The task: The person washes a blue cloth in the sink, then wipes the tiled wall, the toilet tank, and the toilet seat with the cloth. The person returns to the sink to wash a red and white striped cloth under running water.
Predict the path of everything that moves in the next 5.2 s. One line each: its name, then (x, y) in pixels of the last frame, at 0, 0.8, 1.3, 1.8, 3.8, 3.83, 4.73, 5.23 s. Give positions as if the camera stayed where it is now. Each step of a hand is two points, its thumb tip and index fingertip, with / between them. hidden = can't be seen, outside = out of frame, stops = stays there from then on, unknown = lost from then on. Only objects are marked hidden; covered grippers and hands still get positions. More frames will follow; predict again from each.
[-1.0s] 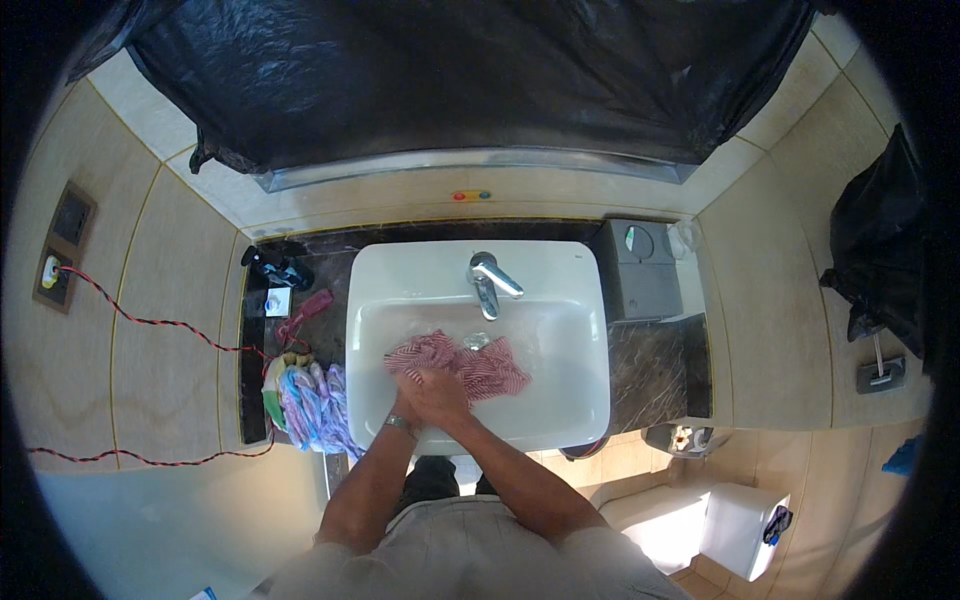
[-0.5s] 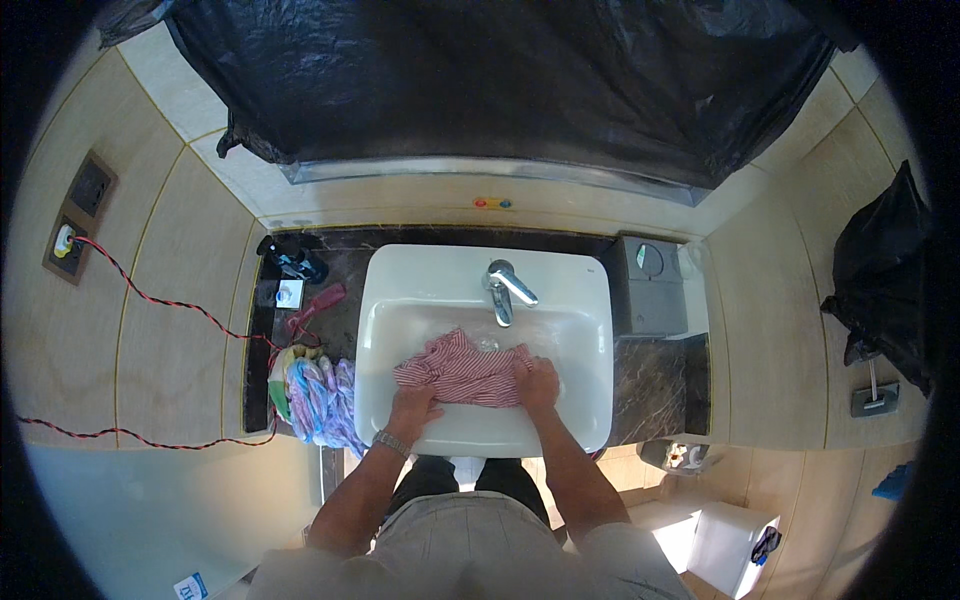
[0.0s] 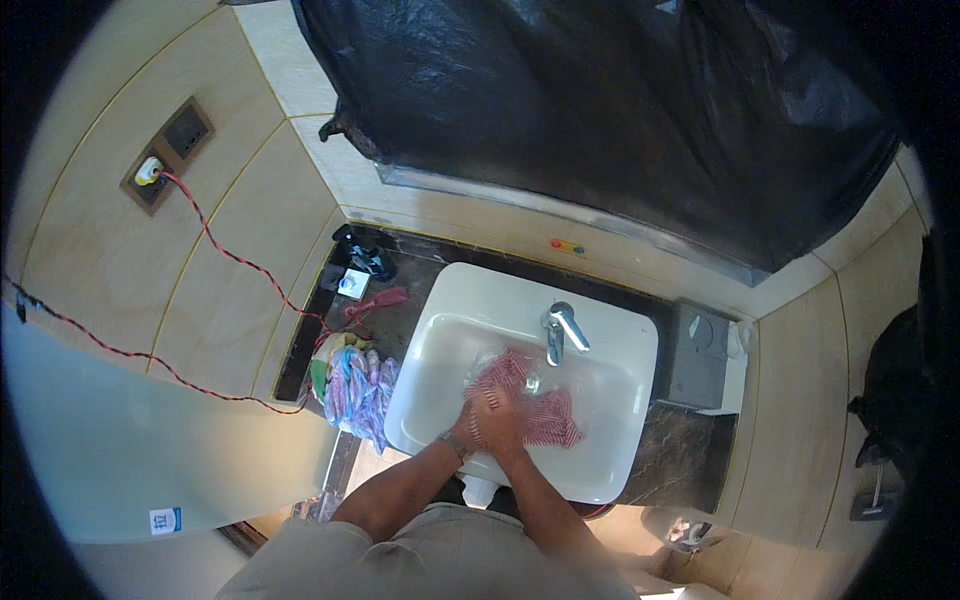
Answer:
red and white striped cloth: (521, 400) (534, 403) (534, 416) (517, 415) (501, 390) (501, 390) (492, 393) (485, 394)
teal pump bottle with black top: (379, 264) (379, 264) (379, 264) (379, 264) (400, 283) (401, 283) (415, 266) (396, 251)
left hand: (516, 425)/(514, 404) (519, 387)/(545, 394) (540, 427)/(533, 429) (484, 383)/(486, 398) (466, 392)/(459, 400) (467, 391)/(460, 400) (482, 402)/(479, 408) (479, 392)/(479, 397)
right hand: (477, 397)/(487, 400) (533, 413)/(536, 417) (544, 405)/(548, 399) (549, 428)/(558, 418) (442, 243)/(447, 228) (442, 243)/(447, 228) (419, 263)/(416, 243) (399, 253)/(390, 228)

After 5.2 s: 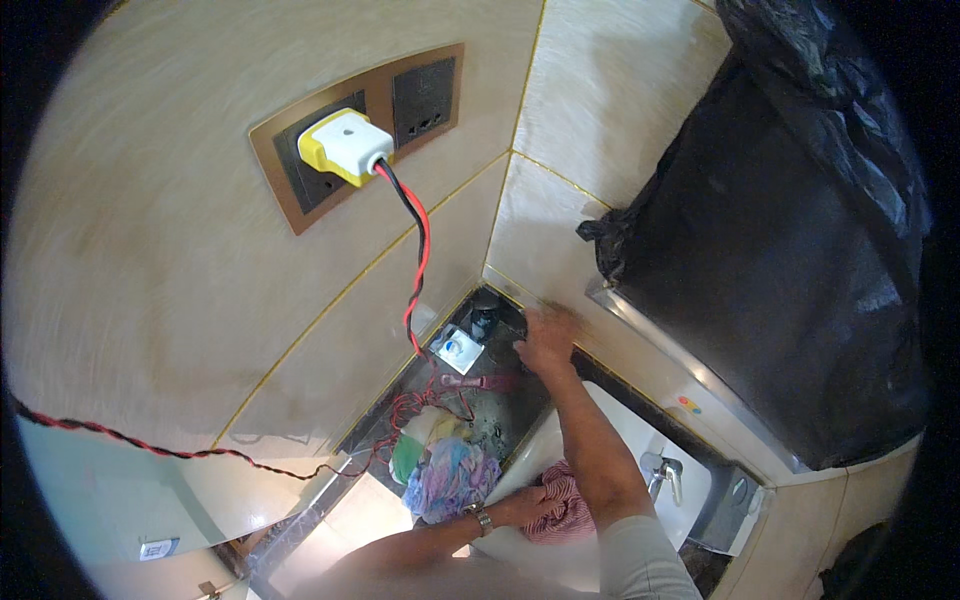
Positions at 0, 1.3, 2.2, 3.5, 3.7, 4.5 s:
red and white striped cloth: (559, 504) (564, 499) (565, 509) (565, 518) (565, 526) (572, 533)
teal pump bottle with black top: (516, 331) hidden (549, 372) stops
teal pump bottle with black top: (483, 315) (543, 372) (658, 473) (586, 562) stops
left hand: (558, 504)/(549, 503) (544, 488)/(529, 491) (553, 478)/(543, 489) (562, 524)/(569, 523) (562, 529)/(569, 525) (568, 538)/(572, 530)
right hand: (526, 341)/(527, 310) (593, 361)/(593, 340) (689, 467)/(699, 449) (600, 553)/(609, 541) (598, 551)/(607, 540) (589, 551)/(602, 535)

